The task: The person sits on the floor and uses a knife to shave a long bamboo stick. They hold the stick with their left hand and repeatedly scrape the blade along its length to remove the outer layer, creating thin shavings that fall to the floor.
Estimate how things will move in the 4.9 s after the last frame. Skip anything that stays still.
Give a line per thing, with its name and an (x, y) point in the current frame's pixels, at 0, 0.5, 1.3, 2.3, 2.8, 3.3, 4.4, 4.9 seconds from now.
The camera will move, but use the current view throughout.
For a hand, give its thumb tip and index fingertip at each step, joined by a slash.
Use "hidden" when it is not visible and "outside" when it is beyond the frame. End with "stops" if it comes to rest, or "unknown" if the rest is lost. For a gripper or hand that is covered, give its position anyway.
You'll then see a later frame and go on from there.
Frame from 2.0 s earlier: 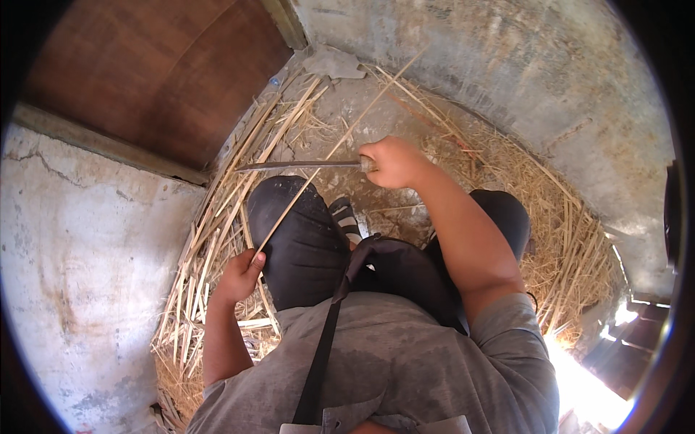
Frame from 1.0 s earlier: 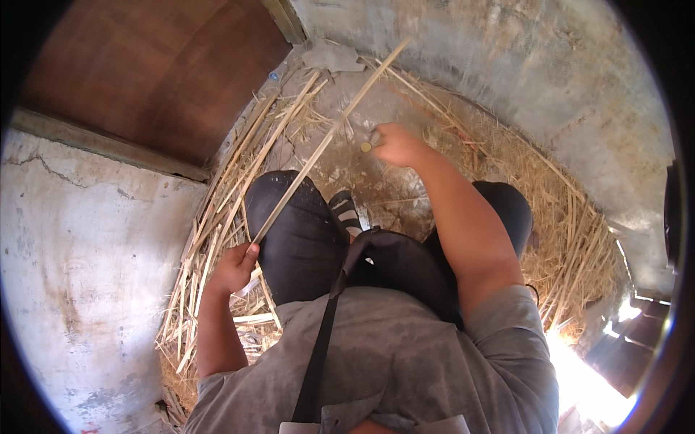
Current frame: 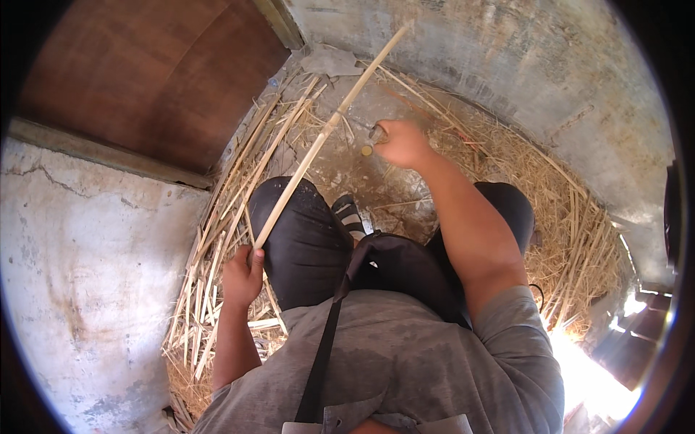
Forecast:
long bamboo strip: (291, 187) (297, 189) (295, 188) (302, 188) (306, 190) (309, 190) (300, 188) (297, 186)
long-bladed knife: (354, 120) (347, 133) (342, 136) (362, 128) (359, 138) (360, 140) (329, 146) (331, 129)
right hand: (378, 148)/(378, 135) (373, 161)/(369, 150) (379, 157)/(374, 147) (387, 152)/(384, 145) (388, 156)/(385, 148) (383, 158)/(383, 150) (378, 165)/(372, 154) (378, 158)/(376, 145)

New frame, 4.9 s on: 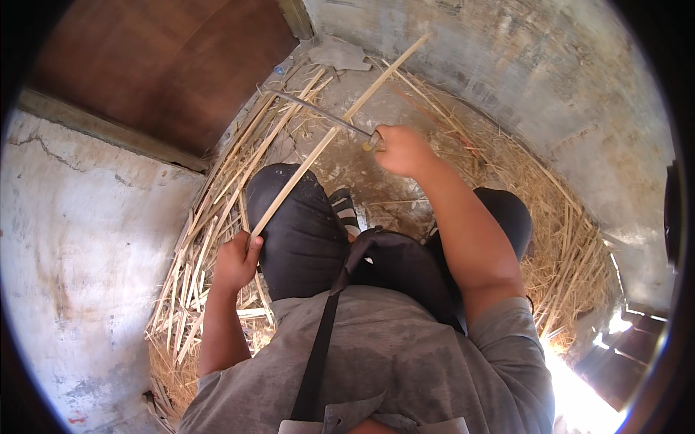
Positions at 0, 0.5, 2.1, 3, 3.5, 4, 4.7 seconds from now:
long-bladed knife: (338, 120) (316, 164) (315, 172) (344, 140) (353, 113) (350, 112) (321, 162)
right hand: (382, 154)/(381, 141) (369, 172)/(364, 160) (368, 174)/(365, 165) (380, 162)/(377, 152) (385, 152)/(385, 141) (381, 153)/(383, 137) (368, 175)/(364, 162)

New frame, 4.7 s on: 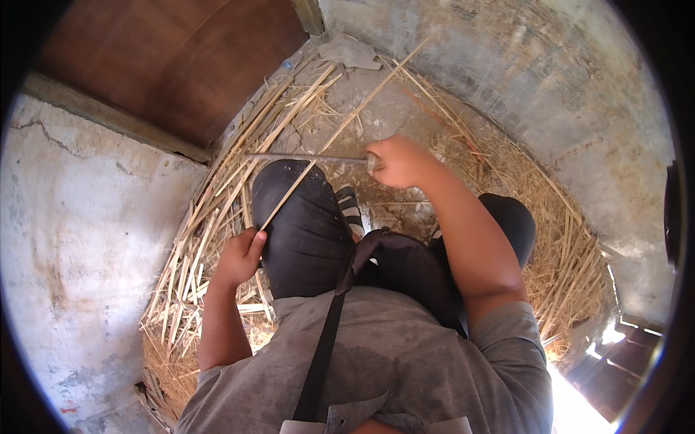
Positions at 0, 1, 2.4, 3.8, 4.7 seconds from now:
long bamboo strip: (305, 173) (305, 171) (308, 175) (322, 174) (320, 174)
long-bladed knife: (330, 159) (336, 148) (329, 170) (363, 129) (338, 163)
left hand: (264, 232)/(256, 246) (266, 236)/(258, 249) (272, 236)/(256, 245) stops
right hand: (378, 175)/(374, 161) (381, 172)/(381, 155) (369, 179)/(369, 157) (387, 163)/(389, 150) (376, 182)/(377, 164)

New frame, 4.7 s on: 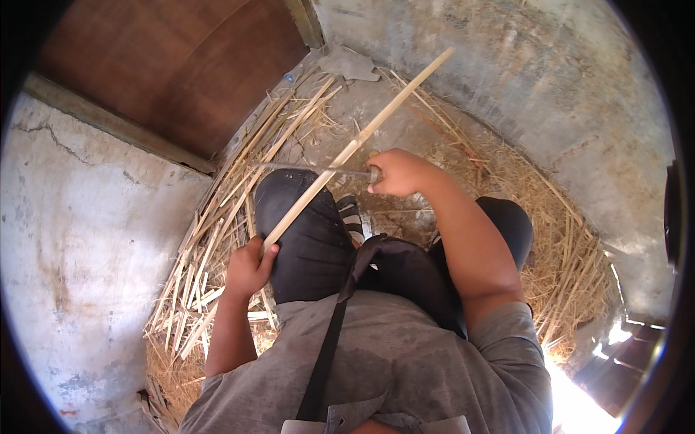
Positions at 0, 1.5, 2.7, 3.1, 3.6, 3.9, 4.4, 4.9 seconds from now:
long-bladed knife: (338, 171) (353, 151) (334, 168) (355, 145) (358, 149) (377, 126) (360, 142) (366, 141)
left hand: (277, 246)/(261, 253) (274, 243)/(259, 250) (271, 237)/(258, 251) (268, 232)/(262, 247) stops
right hand: (374, 189)/(375, 172) (383, 179)/(386, 164) (379, 182)/(378, 162) (384, 175)/(388, 159) (382, 178)/(387, 158) (387, 163)/(395, 149) (381, 173)/(385, 156) (382, 173)/(386, 157)

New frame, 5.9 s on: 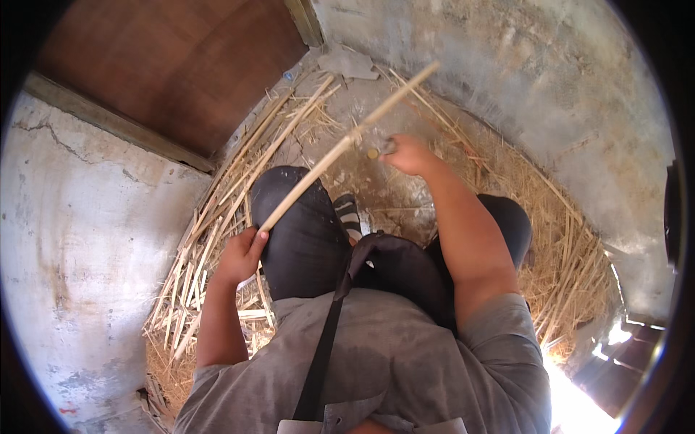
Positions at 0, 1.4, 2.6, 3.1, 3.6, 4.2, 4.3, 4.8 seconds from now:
long-bladed knife: (364, 132) (355, 128) (339, 154) (337, 160) (341, 153) (331, 166) (326, 176) (331, 175)
right hand: (380, 164)/(385, 154) (384, 157)/(393, 142) (369, 177)/(373, 162) stops

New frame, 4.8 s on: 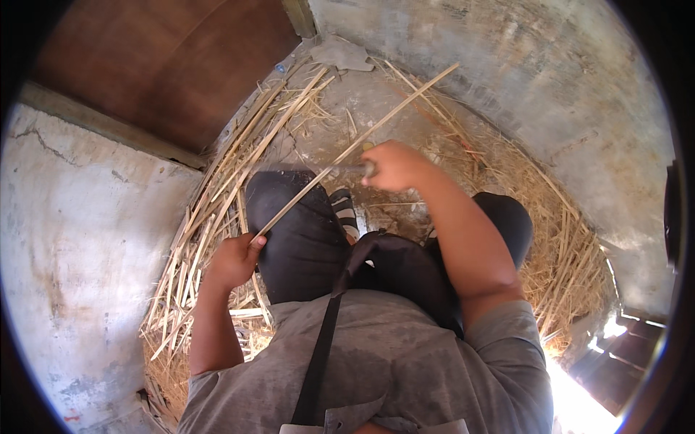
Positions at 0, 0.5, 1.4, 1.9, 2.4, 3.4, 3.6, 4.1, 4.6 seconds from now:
long-bladed knife: (330, 170) (348, 151) (322, 173) (336, 152) (334, 155) (333, 159) (380, 110) (379, 128) (355, 141)
right hand: (368, 178)/(373, 156) (377, 174)/(381, 155) (373, 178)/(372, 163) (375, 175)/(377, 157) (374, 175)/(376, 158) (365, 177)/(368, 160) (396, 154)/(397, 142) (394, 163)/(395, 147) (379, 176)/(383, 157)

